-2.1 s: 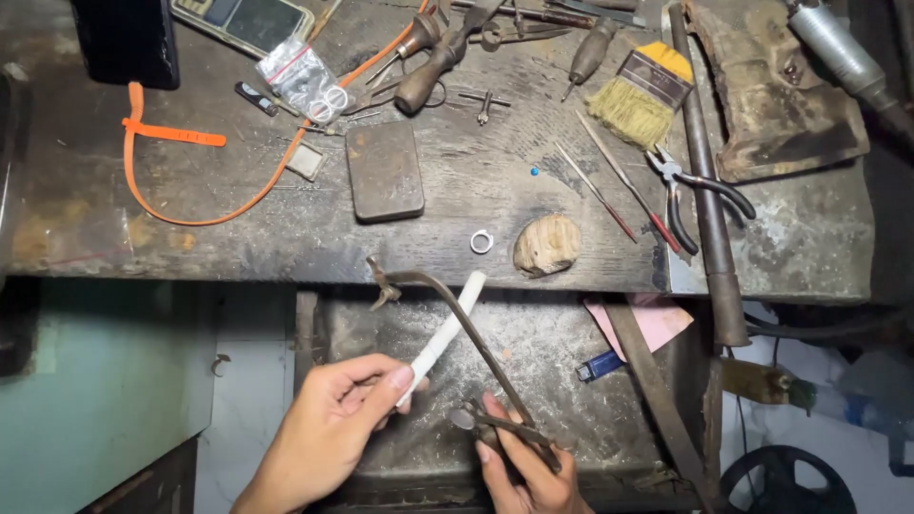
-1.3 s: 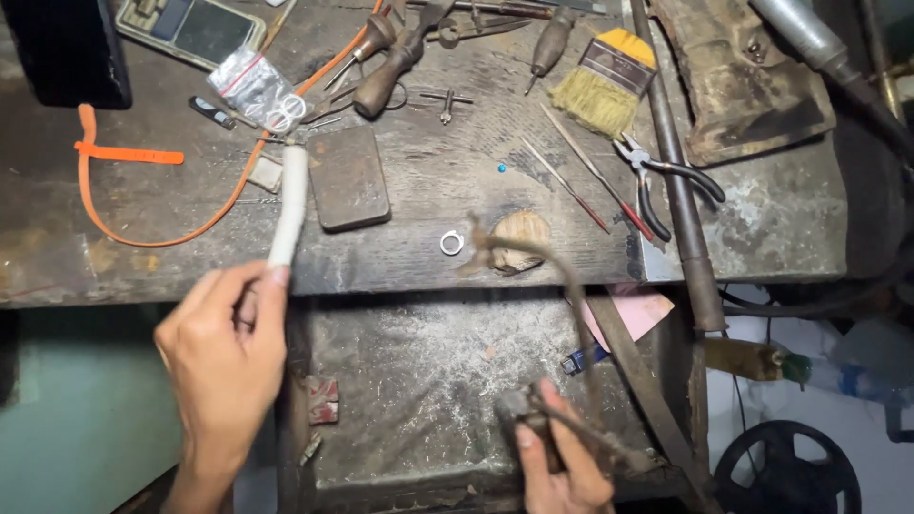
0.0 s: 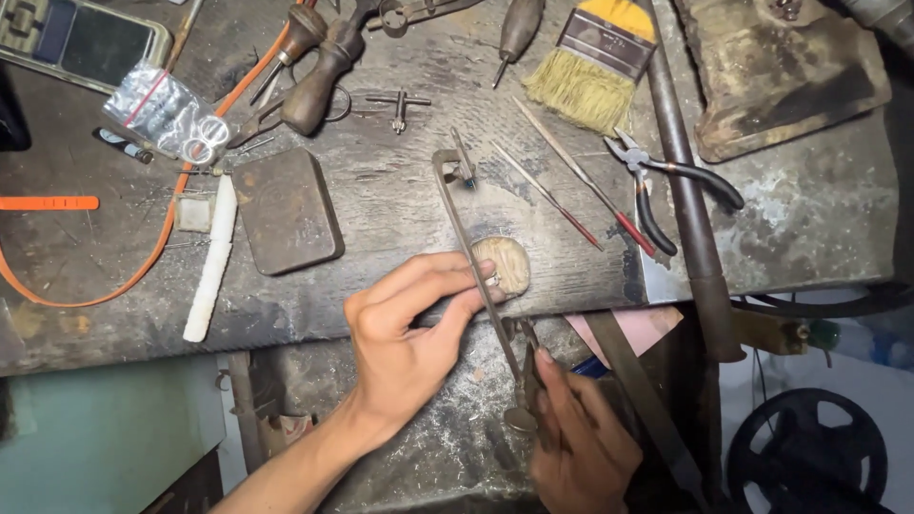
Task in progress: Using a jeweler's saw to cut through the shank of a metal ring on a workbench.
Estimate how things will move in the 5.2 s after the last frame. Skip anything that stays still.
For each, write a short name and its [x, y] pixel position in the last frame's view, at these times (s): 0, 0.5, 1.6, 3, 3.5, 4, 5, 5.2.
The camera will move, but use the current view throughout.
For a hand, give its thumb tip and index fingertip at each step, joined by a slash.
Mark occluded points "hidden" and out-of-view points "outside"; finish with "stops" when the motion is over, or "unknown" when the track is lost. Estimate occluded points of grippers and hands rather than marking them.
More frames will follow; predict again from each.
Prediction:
jeweler's saw: [490, 307] [475, 303] [469, 303] [604, 301] [505, 305] [507, 301] [571, 293] [573, 291]
silver ring: [491, 281] [489, 282] [488, 283] [450, 282] [461, 298] [455, 294] [464, 281] [494, 279]
left hand: [483, 285]/[486, 279] [468, 282]/[475, 296] [454, 280]/[472, 293] [457, 300]/[458, 268] [455, 306]/[458, 306] [453, 306]/[455, 288] [461, 297]/[459, 268] [490, 293]/[489, 262]
right hand: [545, 389]/[539, 356] [539, 382]/[532, 350] [528, 377]/[525, 347] [581, 418]/[577, 391] [516, 418]/[513, 390] [516, 411]/[512, 383] [566, 406]/[556, 385] [573, 405]/[556, 390]

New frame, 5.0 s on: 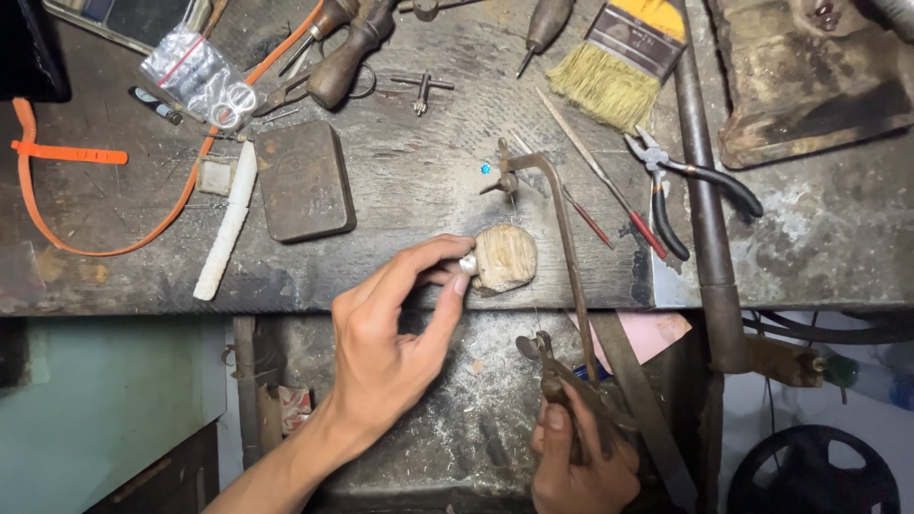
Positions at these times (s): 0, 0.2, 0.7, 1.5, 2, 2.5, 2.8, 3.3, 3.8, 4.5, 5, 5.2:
jeweler's saw: [577, 293] [579, 290] [570, 287] [577, 286] [573, 286] [523, 295] [494, 303] [487, 303] [488, 299] [493, 333] [522, 348] [498, 301]
silver ring: [468, 264] [498, 264] [501, 260] [499, 263] [499, 266] [500, 275] stops
left hand: [463, 278]/[464, 248] [492, 275]/[494, 244] [495, 269]/[500, 247] [495, 272]/[499, 247] [496, 273]/[501, 252] [496, 279]/[498, 258] [488, 286]/[482, 294] [489, 283]/[498, 275] [484, 277]/[489, 286] [486, 275]/[496, 264] [492, 276]/[489, 288] [488, 275]/[481, 295]
right hand: [562, 405]/[553, 384] [568, 403]/[553, 388] [559, 401]/[551, 388] [566, 403]/[561, 384] [567, 404]/[563, 383] [542, 395]/[557, 373] [545, 381]/[545, 363] [544, 378]/[546, 355] [544, 379]/[544, 354] [553, 395]/[552, 375] [577, 480]/[568, 393] [549, 389]/[550, 358]

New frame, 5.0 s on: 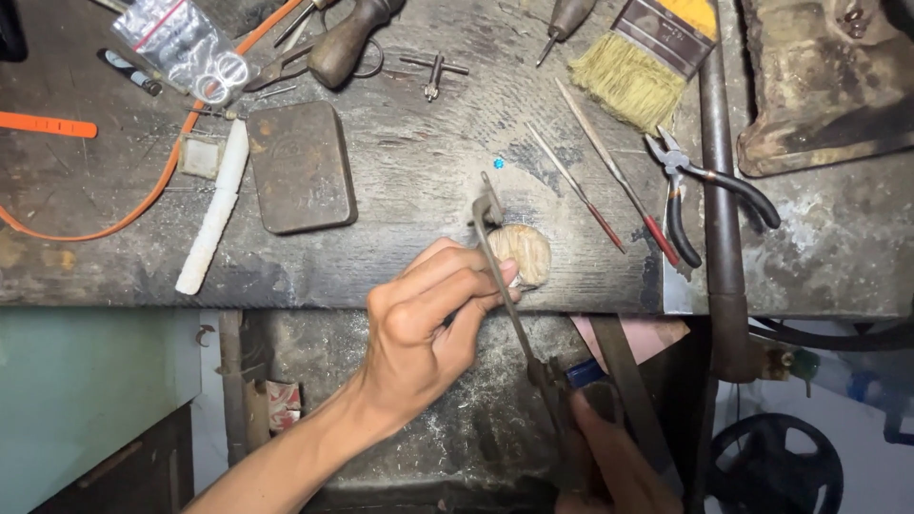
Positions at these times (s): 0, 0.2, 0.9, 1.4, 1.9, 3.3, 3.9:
jeweler's saw: [526, 350] [507, 304] [511, 301] [529, 352] [528, 330] [517, 317] [527, 349]
left hand: [507, 281]/[504, 294] [504, 280]/[496, 301] [506, 280]/[502, 298] [502, 280]/[499, 296] [505, 280]/[501, 295] [505, 278]/[500, 300] [506, 287]/[507, 275]
right hand: [577, 484]/[574, 398] [559, 397]/[559, 364] [563, 393]/[555, 365] [581, 464]/[572, 413] [584, 431]/[567, 387] [555, 399]/[552, 385] [561, 458]/[585, 406]

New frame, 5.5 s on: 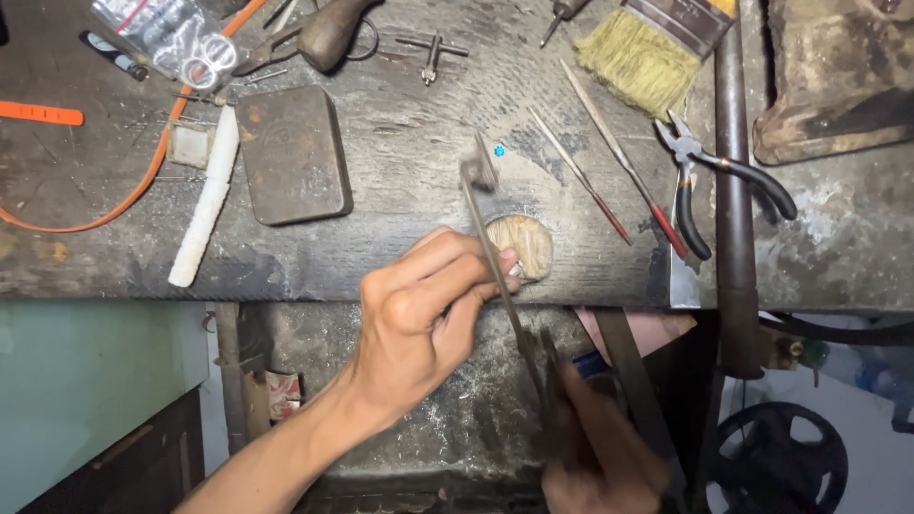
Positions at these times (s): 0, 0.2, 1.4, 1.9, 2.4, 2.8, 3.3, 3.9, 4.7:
jeweler's saw: [513, 317] [541, 347] [537, 297] [544, 349] [587, 323] [719, 302] [580, 298] [561, 278] [528, 301]
left hand: [496, 273]/[508, 285] [495, 272]/[503, 287] [499, 267]/[498, 280] [497, 268]/[497, 282] [496, 271]/[502, 270] [501, 266]/[501, 262] [498, 271]/[502, 269] stops
right hand: [514, 304]/[528, 291] [575, 338]/[584, 343] [565, 412]/[568, 372] [574, 455]/[573, 403] [592, 422]/[590, 448] [643, 416]/[601, 430] [563, 419]/[579, 379] [554, 391]/[556, 361] [545, 389]/[552, 377]

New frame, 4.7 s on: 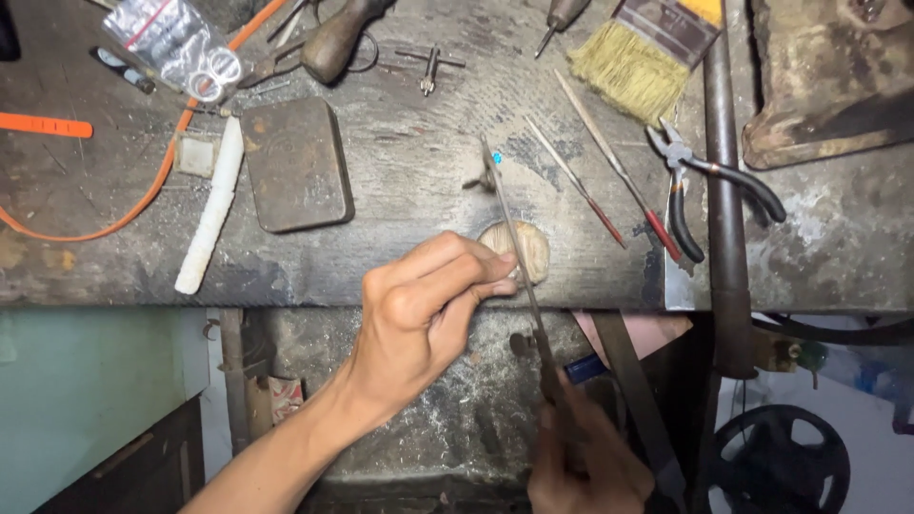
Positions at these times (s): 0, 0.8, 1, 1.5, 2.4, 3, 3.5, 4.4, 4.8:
jeweler's saw: [533, 303] [546, 292] [564, 340] [573, 301] [586, 338] [594, 318] [591, 298] [620, 327] [618, 316]
right hand: [551, 388]/[557, 376] [548, 406]/[552, 383] [561, 449]/[557, 406] [562, 418]/[562, 394] [563, 436]/[562, 416] [558, 409]/[563, 389] [559, 414]/[560, 390] [568, 430]/[566, 399] [561, 425]/[561, 396]

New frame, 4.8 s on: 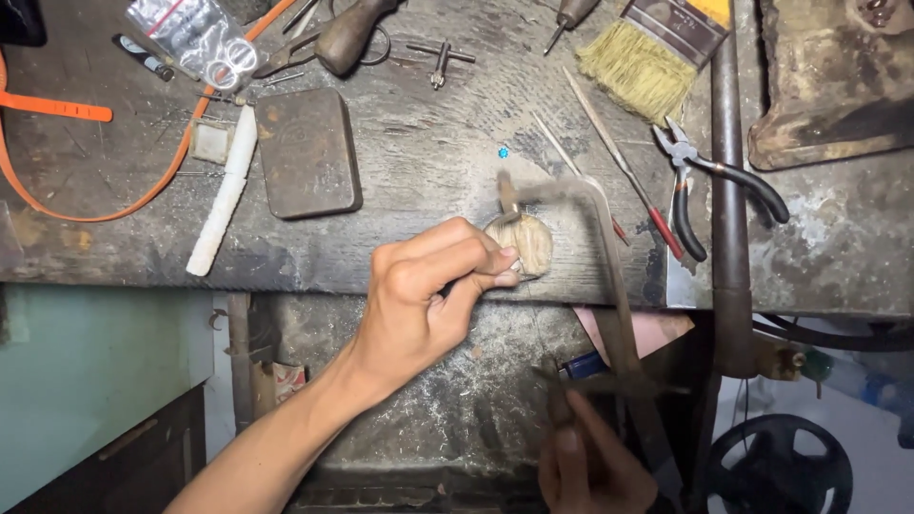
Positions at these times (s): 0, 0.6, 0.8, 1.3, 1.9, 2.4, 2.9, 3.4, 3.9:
jeweler's saw: [620, 317] [621, 317] [616, 314] [612, 284] [615, 299] [602, 313] [613, 287] [618, 318] [605, 308]
right hand: [560, 422]/[561, 395] [566, 434]/[566, 395] [564, 421]/[560, 390] [567, 407]/[561, 373] [569, 420]/[563, 382] [566, 425]/[554, 384] [575, 412]/[564, 377] [581, 427]/[570, 385] [562, 421]/[556, 375]

